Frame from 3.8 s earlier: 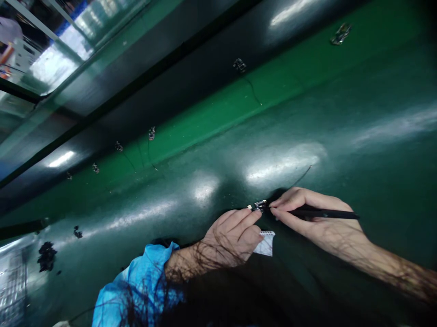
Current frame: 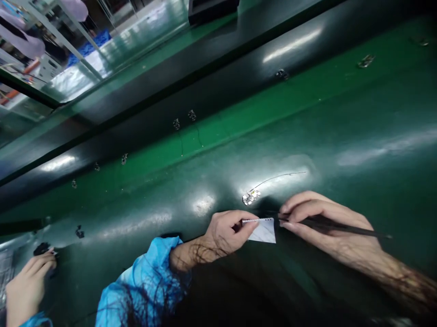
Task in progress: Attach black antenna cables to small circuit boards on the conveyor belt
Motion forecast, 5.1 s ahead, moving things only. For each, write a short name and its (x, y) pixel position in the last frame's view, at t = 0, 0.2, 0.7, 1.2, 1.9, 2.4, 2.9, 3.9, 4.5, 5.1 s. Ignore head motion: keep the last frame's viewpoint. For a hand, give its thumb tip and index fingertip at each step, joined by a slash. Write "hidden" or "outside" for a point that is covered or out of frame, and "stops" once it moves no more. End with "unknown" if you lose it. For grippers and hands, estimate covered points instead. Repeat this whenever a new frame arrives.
black tweezers: (331, 226) (330, 232) (332, 235) (332, 235) (332, 235) (313, 200) (300, 193) (301, 201) (302, 204) (304, 204)
white sticker sheet: (262, 230) (262, 232) (263, 233) (263, 233) (264, 235) (270, 239) (266, 234) (265, 234) (265, 234) (267, 238)
left hand: (254, 223)/(258, 222) (256, 224)/(260, 225) (256, 226)/(263, 227) (258, 226)/(262, 227) (257, 227)/(261, 227) (258, 233)/(265, 233) (256, 226)/(260, 227) (256, 224)/(258, 225) (256, 224)/(258, 225) (250, 229)/(256, 229)
right hand: (282, 223)/(287, 230) (280, 225)/(289, 235) (282, 228)/(293, 242) (282, 227)/(292, 241) (282, 227)/(295, 242) (267, 201)/(289, 211) (255, 194)/(274, 201) (263, 198)/(274, 207) (264, 200)/(272, 208) (267, 200)/(276, 209)

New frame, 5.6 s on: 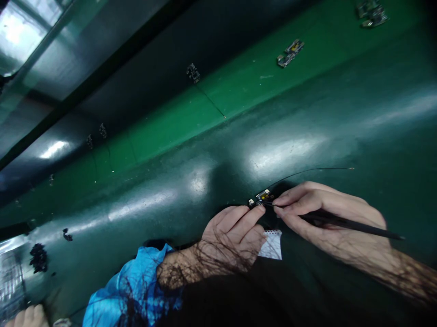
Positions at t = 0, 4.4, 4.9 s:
black tweezers: (335, 221) hidden (354, 248)
white sticker sheet: (272, 244) hidden (260, 230)
small circuit board with cable: (259, 198) (104, 115) (104, 115)
small circuit board with cable: (290, 53) hidden (263, 198)

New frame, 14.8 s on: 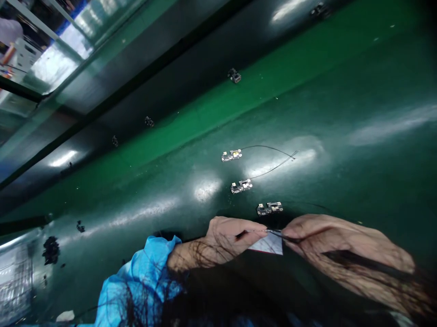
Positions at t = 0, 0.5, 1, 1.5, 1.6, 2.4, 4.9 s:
black tweezers: (345, 257) (344, 258) (345, 257) (360, 226) (359, 212) (341, 220) (233, 74)
white sticker sheet: (268, 243) (270, 244) (270, 246) (277, 249) (286, 250) (275, 250) hidden
small circuit board with cable: (270, 208) (270, 208) (270, 208) (270, 208) (270, 208) (270, 207) (209, 76)
left hand: (264, 234)/(263, 230) (261, 229)/(262, 227) (259, 234)/(266, 231) (263, 240)/(273, 243) (271, 246)/(276, 250) (268, 240)/(269, 238) unknown
right hand: (301, 245)/(302, 261) (295, 242)/(303, 262) (303, 242)/(303, 261) (291, 220)/(315, 233) (289, 206)/(312, 219) (281, 209)/(291, 220) (200, 67)/(207, 78)

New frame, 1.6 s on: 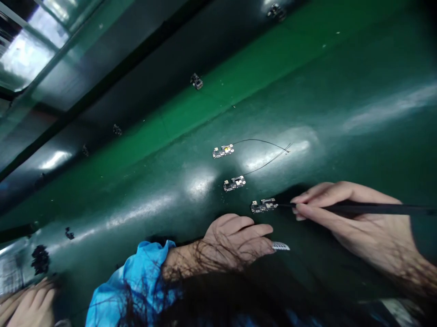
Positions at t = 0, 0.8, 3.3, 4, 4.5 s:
black tweezers: (355, 209) (335, 216) (220, 61) (331, 239) (323, 242)
white sticker sheet: (280, 246) (269, 247) hidden (258, 225) (260, 230)
small circuit board with cable: (264, 205) (263, 205) (193, 64) (180, 73) (180, 73)
left hand: (265, 243)/(271, 247) (262, 237)/(263, 234) unknown
right hand: (283, 205)/(306, 216) (275, 206)/(285, 217) (183, 55)/(193, 67) (275, 227)/(287, 243) (285, 230)/(284, 243)

